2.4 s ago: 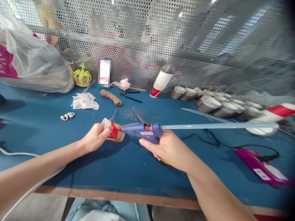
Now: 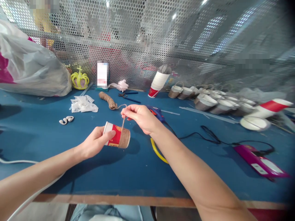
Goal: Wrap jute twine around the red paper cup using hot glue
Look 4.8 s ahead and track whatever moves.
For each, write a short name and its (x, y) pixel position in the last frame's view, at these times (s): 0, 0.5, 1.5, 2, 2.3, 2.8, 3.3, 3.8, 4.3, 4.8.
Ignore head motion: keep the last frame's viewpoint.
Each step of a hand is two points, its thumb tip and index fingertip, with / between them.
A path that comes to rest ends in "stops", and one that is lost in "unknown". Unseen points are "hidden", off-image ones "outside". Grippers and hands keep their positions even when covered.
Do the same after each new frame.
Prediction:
blue hot glue gun: (157, 113) (157, 113) (157, 113) (157, 113) (157, 113) (157, 113) (154, 112) (164, 106) (143, 133) (141, 139)
left hand: (116, 131)/(120, 137) (117, 133)/(120, 138) (113, 138)/(108, 148) (119, 134)/(121, 138) (120, 130)/(115, 136) (116, 128)/(112, 136) unknown
right hand: (121, 111)/(122, 115) (119, 116)/(120, 119) (115, 118)/(117, 125) (122, 134)/(120, 124) (116, 150)/(115, 126) (114, 151)/(115, 126) (154, 114)/(157, 113) (157, 115)/(157, 116) (139, 141)/(148, 150) (139, 146)/(143, 149)

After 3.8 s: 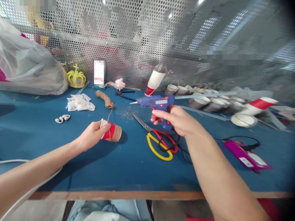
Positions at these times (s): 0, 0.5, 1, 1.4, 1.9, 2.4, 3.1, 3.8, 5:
blue hot glue gun: (159, 104) (139, 129) (136, 135) (133, 141) (132, 143) (135, 135) (136, 128) (135, 136) (135, 136)
right hand: (152, 112)/(153, 114) (135, 138)/(144, 146) (135, 142)/(139, 145) (135, 144)/(138, 148) (134, 146)/(136, 149) (135, 140)/(138, 142) (136, 136)/(137, 138) (135, 143)/(138, 145) (136, 142)/(138, 144)

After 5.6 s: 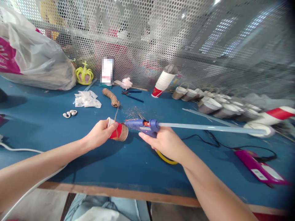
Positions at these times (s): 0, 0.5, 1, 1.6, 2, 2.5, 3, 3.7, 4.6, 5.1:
red paper cup partly wrapped in twine: (118, 131) (118, 130) (119, 131) (118, 129) (116, 131) (121, 133) (122, 132) (119, 128) (116, 129) (120, 137)
blue hot glue gun: (145, 126) (157, 105) (158, 112) stops
left hand: (118, 124)/(116, 131) (118, 124)/(116, 131) (120, 124)/(118, 132) (122, 119)/(119, 126) (119, 121)/(116, 128) (122, 124)/(120, 132) (122, 125)/(122, 132) (118, 117)/(120, 124) (120, 119)/(120, 125) (124, 127)/(120, 136)
right hand: (140, 134)/(146, 140) (154, 108)/(153, 113) (124, 111)/(124, 118) (129, 104)/(130, 108) (126, 106)/(128, 109) (124, 108)/(127, 112) (123, 113)/(126, 118) (122, 113)/(124, 119) (125, 138)/(130, 140) (116, 104)/(107, 113)

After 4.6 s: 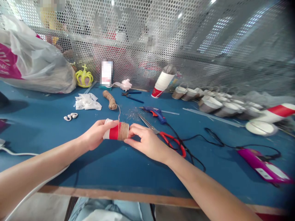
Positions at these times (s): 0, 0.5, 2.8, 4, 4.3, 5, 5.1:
red paper cup partly wrapped in twine: (116, 131) (121, 139) (116, 132) stops
blue hot glue gun: (156, 113) (156, 113) (144, 134) (144, 134) (144, 135) (145, 132) (145, 131)
left hand: (120, 120)/(121, 127) (124, 129)/(120, 138) (115, 121)/(110, 131) (116, 121)/(113, 130) stops
right hand: (126, 140)/(131, 141) (115, 107)/(107, 115) (144, 142)/(150, 149) (144, 142)/(145, 145) (144, 143)/(146, 146) (144, 140)/(146, 144) (144, 139)/(147, 144)

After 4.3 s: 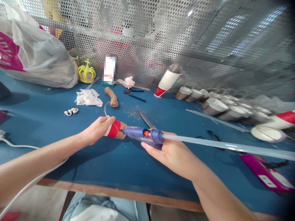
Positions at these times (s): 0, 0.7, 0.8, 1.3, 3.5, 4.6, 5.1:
blue hot glue gun: (145, 134) (147, 130) (147, 130) (148, 130) (149, 128) (147, 131) (146, 136)
left hand: (115, 118)/(114, 128) (116, 119)/(113, 128) (117, 119)/(113, 129) (117, 119)/(112, 130) (119, 120)/(111, 130) (120, 120)/(115, 131) (121, 119)/(120, 130)
right hand: (145, 142)/(147, 146) (145, 139)/(147, 144) (145, 138)/(147, 143) (145, 138)/(154, 148) (145, 136)/(155, 147) (146, 141)/(155, 150) (146, 144)/(147, 147)

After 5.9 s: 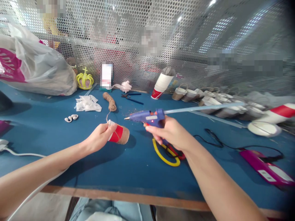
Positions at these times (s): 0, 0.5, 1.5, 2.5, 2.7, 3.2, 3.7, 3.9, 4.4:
red paper cup partly wrapped in twine: (118, 133) (119, 135) (118, 135) (120, 135) (115, 130) (113, 127) (113, 127) (114, 127) (116, 127)
blue hot glue gun: (150, 117) (150, 110) (154, 114) stops
left hand: (118, 123)/(111, 136) (118, 124)/(113, 137) (122, 126)/(120, 131) (122, 127)/(121, 133) (114, 119)/(117, 124) (112, 118)/(118, 120) (113, 118)/(117, 122) (113, 118)/(117, 121) (117, 122)/(121, 124)
right hand: (146, 125)/(151, 128) (150, 108)/(155, 114) (124, 112)/(122, 117) (120, 119)/(120, 125) (125, 113)/(127, 121) (120, 128)/(123, 124) (120, 129)/(125, 127) (120, 129)/(125, 127) (124, 123)/(129, 121)

